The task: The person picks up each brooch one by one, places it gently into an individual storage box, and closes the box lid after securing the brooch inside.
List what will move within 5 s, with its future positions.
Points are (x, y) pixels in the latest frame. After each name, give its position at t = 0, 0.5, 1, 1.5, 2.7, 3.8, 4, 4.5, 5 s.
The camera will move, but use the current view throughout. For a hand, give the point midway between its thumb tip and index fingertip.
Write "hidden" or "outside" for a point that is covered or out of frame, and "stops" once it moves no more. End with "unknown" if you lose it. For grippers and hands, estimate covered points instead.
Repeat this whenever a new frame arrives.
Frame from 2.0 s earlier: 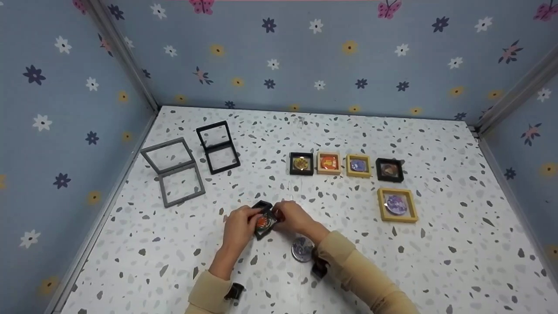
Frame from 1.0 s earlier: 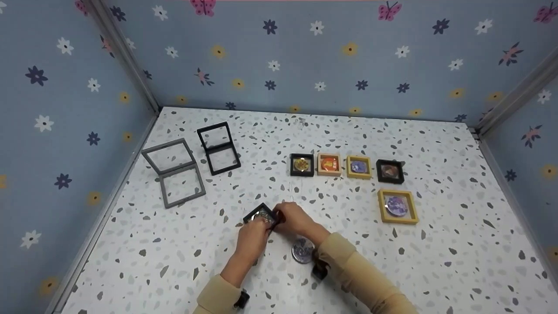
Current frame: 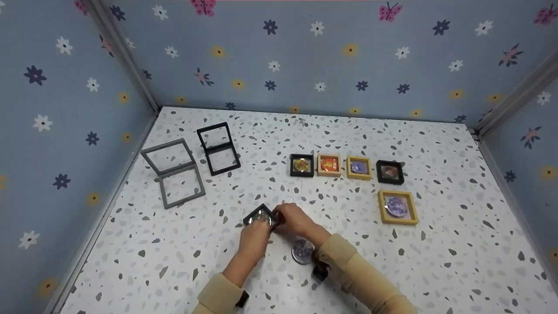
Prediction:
small black display box with orange brooch: (262, 219) (263, 220) (263, 222) (263, 221) (299, 211) (329, 210) (335, 210) (341, 210) (348, 210)
left hand: (264, 227) (262, 225) (249, 208) (237, 183) (206, 130) (208, 131) (208, 131) (205, 130) (204, 137)
right hand: (267, 218) (269, 216) (266, 223) (267, 222) (302, 216) (331, 216) (335, 216) (341, 216) (349, 217)

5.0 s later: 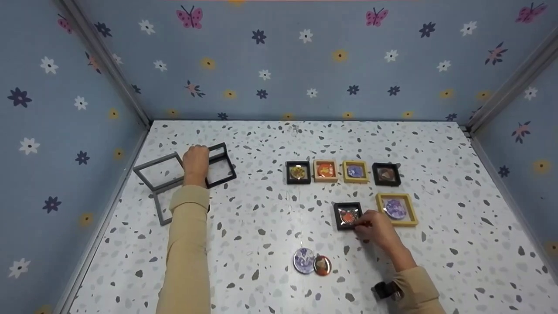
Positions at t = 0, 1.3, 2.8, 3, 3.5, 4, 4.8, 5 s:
small black display box with orange brooch: (348, 215) (361, 211) stops
medium black display box: (219, 170) (249, 194) (279, 219) (281, 219) (286, 221) stops
left hand: (197, 149) (228, 167) (258, 189) (260, 189) (266, 190) stops
right hand: (348, 222) (360, 218) (333, 225) (324, 233) (313, 255) (314, 262) stops

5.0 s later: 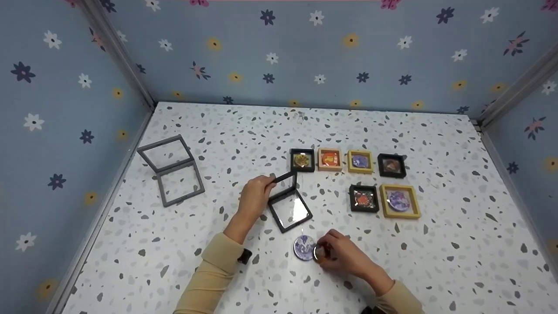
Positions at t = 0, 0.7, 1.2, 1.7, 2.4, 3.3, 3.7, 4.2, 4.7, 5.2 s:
round orange-brown brooch: (321, 252) (312, 230) (301, 216) (293, 210) stops
left hand: (270, 176) (270, 177) (270, 177) (270, 178) (271, 178) (271, 178) (271, 180) (275, 185) (282, 197) (288, 211)
right hand: (312, 249) (303, 226) (293, 212) (285, 205) (282, 204) (295, 207) (299, 212) stops

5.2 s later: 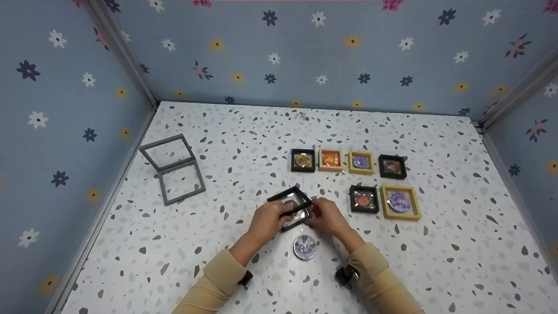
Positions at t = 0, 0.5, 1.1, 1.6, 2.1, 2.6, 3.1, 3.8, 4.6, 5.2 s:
medium black display box: (291, 208) (290, 207) (290, 207) (290, 207) (290, 208) (290, 209) (289, 210) (293, 211) (303, 212) (312, 211)
round orange-brown brooch: (290, 208) (290, 208) (290, 208) (290, 208) (290, 208) (289, 209) (290, 209) (294, 210) (305, 211) (314, 210)
left hand: (288, 211) (288, 219) (286, 220) (283, 221) (285, 221) (272, 210) (237, 188) (182, 150) (144, 144) (143, 151)
right hand: (301, 213) (300, 212) (300, 212) (300, 211) (301, 211) (299, 212) (293, 220) (297, 220) (306, 221) (314, 221)

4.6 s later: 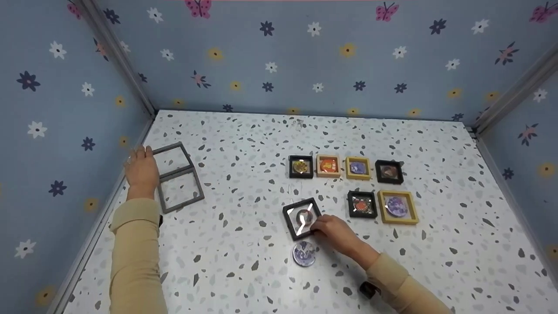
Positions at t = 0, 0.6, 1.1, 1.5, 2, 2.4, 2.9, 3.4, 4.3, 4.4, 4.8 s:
medium black display box: (303, 218) (311, 217) (319, 216) (320, 215) (322, 213) (323, 210) (324, 207) (325, 203) stops
large grey display box: (176, 181) (176, 183) (178, 184) (185, 187) (199, 192) (213, 195) (232, 198) (247, 203) (265, 210) (268, 211) (276, 214)
round orange-brown brooch: (304, 217) (313, 216) (320, 214) (321, 213) (323, 212) (324, 208) (324, 205) (326, 202) stops
left hand: (143, 152) (142, 159) (148, 160) (152, 163) (165, 169) (180, 171) (199, 172) (215, 176) (238, 183) (240, 184) (248, 186)
right hand: (305, 228) (314, 227) (320, 226) (322, 225) (323, 223) (322, 220) (322, 216) (323, 212) (324, 209) (324, 209) (318, 210)

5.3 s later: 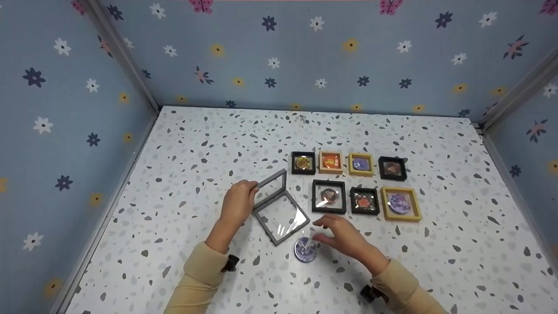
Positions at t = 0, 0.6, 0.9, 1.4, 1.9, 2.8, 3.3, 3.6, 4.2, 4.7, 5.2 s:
round purple brooch: (305, 249) (305, 249) (305, 249) (304, 250) (303, 250) (288, 228) (281, 217) stops
right hand: (307, 227) (300, 242) (298, 245) (297, 246) (297, 248) (281, 226) (275, 218) (275, 217) (276, 213) (288, 216) (297, 221)

